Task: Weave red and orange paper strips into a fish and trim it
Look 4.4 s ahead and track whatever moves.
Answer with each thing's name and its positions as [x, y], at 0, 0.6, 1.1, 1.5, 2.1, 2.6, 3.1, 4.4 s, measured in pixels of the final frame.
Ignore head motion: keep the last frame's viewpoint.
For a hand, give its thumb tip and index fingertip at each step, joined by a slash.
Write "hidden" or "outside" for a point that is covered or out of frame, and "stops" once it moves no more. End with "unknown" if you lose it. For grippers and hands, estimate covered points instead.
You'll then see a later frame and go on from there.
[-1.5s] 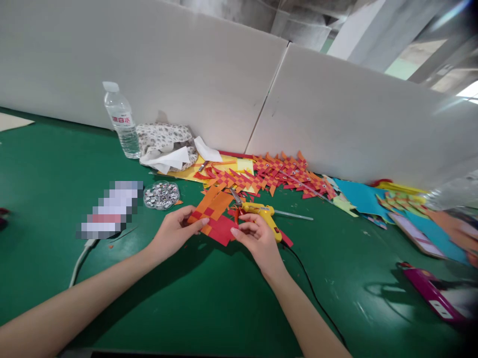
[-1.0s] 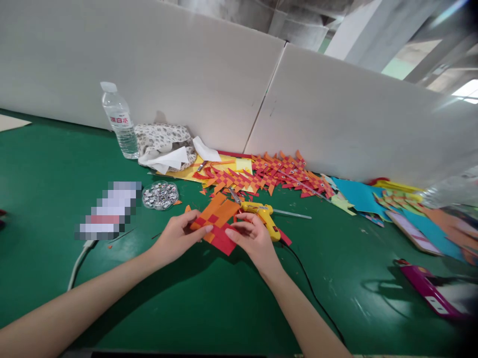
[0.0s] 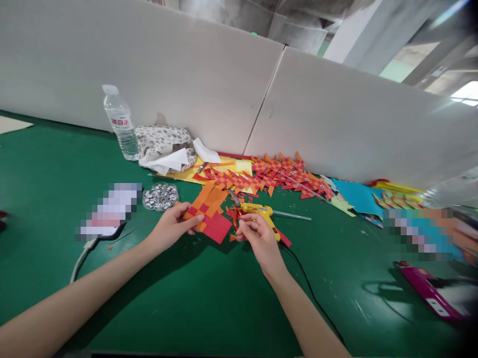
red and orange woven paper piece: [208, 213] [220, 250] [219, 267] [219, 267] [220, 257] [201, 203] [205, 208] [222, 212]
yellow hot glue gun: [264, 214] [264, 214] [265, 214] [279, 207] stops
red and yellow handled scissors: [237, 206] [237, 206] [237, 206] [237, 206] [243, 212] [267, 205] [241, 221] [243, 220]
left hand: [204, 217]/[201, 217] [214, 251]/[207, 251] [213, 266]/[204, 265] [214, 265]/[205, 264] [213, 256]/[206, 256] [200, 210]/[199, 202] [205, 212]/[204, 211] [221, 215]/[224, 212]
right hand: [241, 220]/[243, 220] [246, 221]/[253, 215] [268, 223]/[270, 208] [281, 212]/[284, 206] [258, 229]/[255, 216] [256, 213]/[263, 214] [240, 228]/[248, 214] [239, 229]/[249, 211]

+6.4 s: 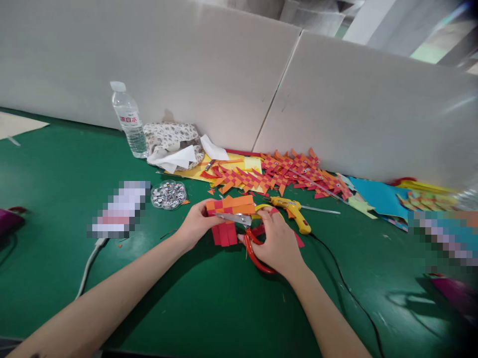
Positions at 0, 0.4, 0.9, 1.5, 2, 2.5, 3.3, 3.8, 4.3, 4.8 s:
right hand: [242, 235]/[256, 212] [240, 236]/[255, 216] [239, 236]/[254, 217] [250, 235]/[256, 217] [244, 237]/[255, 219] [251, 235]/[254, 221] [252, 234]/[251, 226] [253, 234]/[252, 229] stops

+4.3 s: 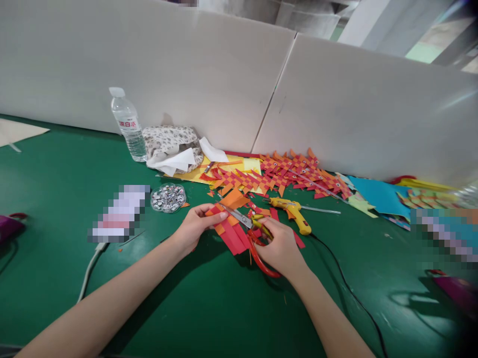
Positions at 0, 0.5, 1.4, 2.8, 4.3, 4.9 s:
red and orange woven paper piece: [230, 221] [227, 221] [225, 225] [214, 204] [224, 213] [215, 202]
red and yellow handled scissors: [250, 227] [250, 226] [250, 231] [261, 220] [265, 218] [258, 219]
left hand: [227, 215]/[224, 213] [228, 213]/[222, 213] [225, 208]/[218, 215] [210, 194]/[206, 199] [226, 215]/[216, 209] [219, 207]/[217, 200]
right hand: [252, 235]/[253, 232] [250, 235]/[253, 233] [243, 243]/[254, 246] [250, 233]/[261, 233] [252, 224]/[267, 222] [248, 227]/[262, 223]

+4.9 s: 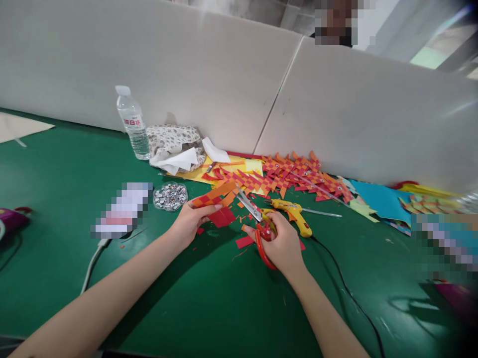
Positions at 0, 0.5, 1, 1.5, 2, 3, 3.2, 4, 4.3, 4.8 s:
red and orange woven paper piece: [217, 202] [217, 202] [224, 202] [225, 205] [227, 204] [205, 191] [204, 192] [220, 212] stops
red and yellow handled scissors: [259, 220] [254, 223] [252, 226] [250, 227] [249, 228] [253, 222] [256, 221] [247, 227] stops
left hand: [221, 207]/[219, 200] [221, 204]/[218, 195] [227, 215]/[221, 201] [229, 218]/[219, 205] [229, 216]/[224, 200] [212, 195]/[207, 191] [212, 198]/[204, 189] [226, 210]/[224, 206] [227, 211]/[225, 207] [229, 212]/[230, 210]
right hand: [249, 228]/[263, 223] [246, 233]/[258, 222] [243, 236]/[257, 226] [241, 236]/[255, 227] [240, 239]/[256, 235] [248, 233]/[259, 225] [249, 229]/[261, 224] [242, 235]/[253, 228] [241, 235]/[252, 229] [239, 237]/[251, 234]

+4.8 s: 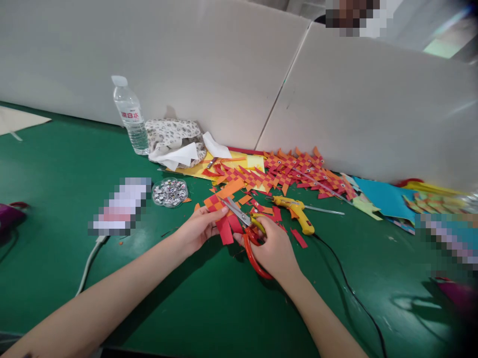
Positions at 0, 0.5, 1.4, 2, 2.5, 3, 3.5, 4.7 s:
red and orange woven paper piece: [223, 210] [224, 211] [225, 211] [223, 209] [233, 229] [232, 228] [230, 231] [239, 238]
red and yellow handled scissors: [249, 225] [249, 225] [249, 224] [260, 219] [266, 221] [269, 220] [266, 225] [265, 221]
left hand: [230, 209]/[231, 207] [229, 211]/[233, 208] [230, 209]/[233, 208] [228, 208]/[225, 201] [242, 232]/[234, 218] [243, 230]/[229, 220] [246, 235]/[229, 223] [245, 232]/[240, 229]
right hand: [240, 234]/[253, 232] [240, 234]/[252, 231] [241, 234]/[253, 231] [249, 227]/[262, 229] [244, 233]/[257, 224] [244, 237]/[252, 220] [244, 244]/[255, 229] [243, 238]/[258, 228]

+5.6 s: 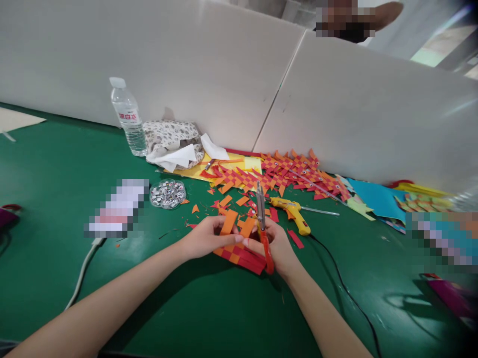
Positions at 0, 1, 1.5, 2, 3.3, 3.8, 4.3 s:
left hand: [243, 238]/[237, 238] [245, 246]/[237, 245] [245, 246]/[238, 244] [242, 242]/[238, 229] [241, 243]/[234, 228] [241, 241]/[229, 226] [242, 245]/[234, 232]
right hand: [241, 245]/[255, 233] [244, 256]/[255, 239] [245, 255]/[255, 238] [245, 248]/[258, 236] [245, 248]/[257, 235] [243, 250]/[256, 236] [243, 256]/[255, 240]

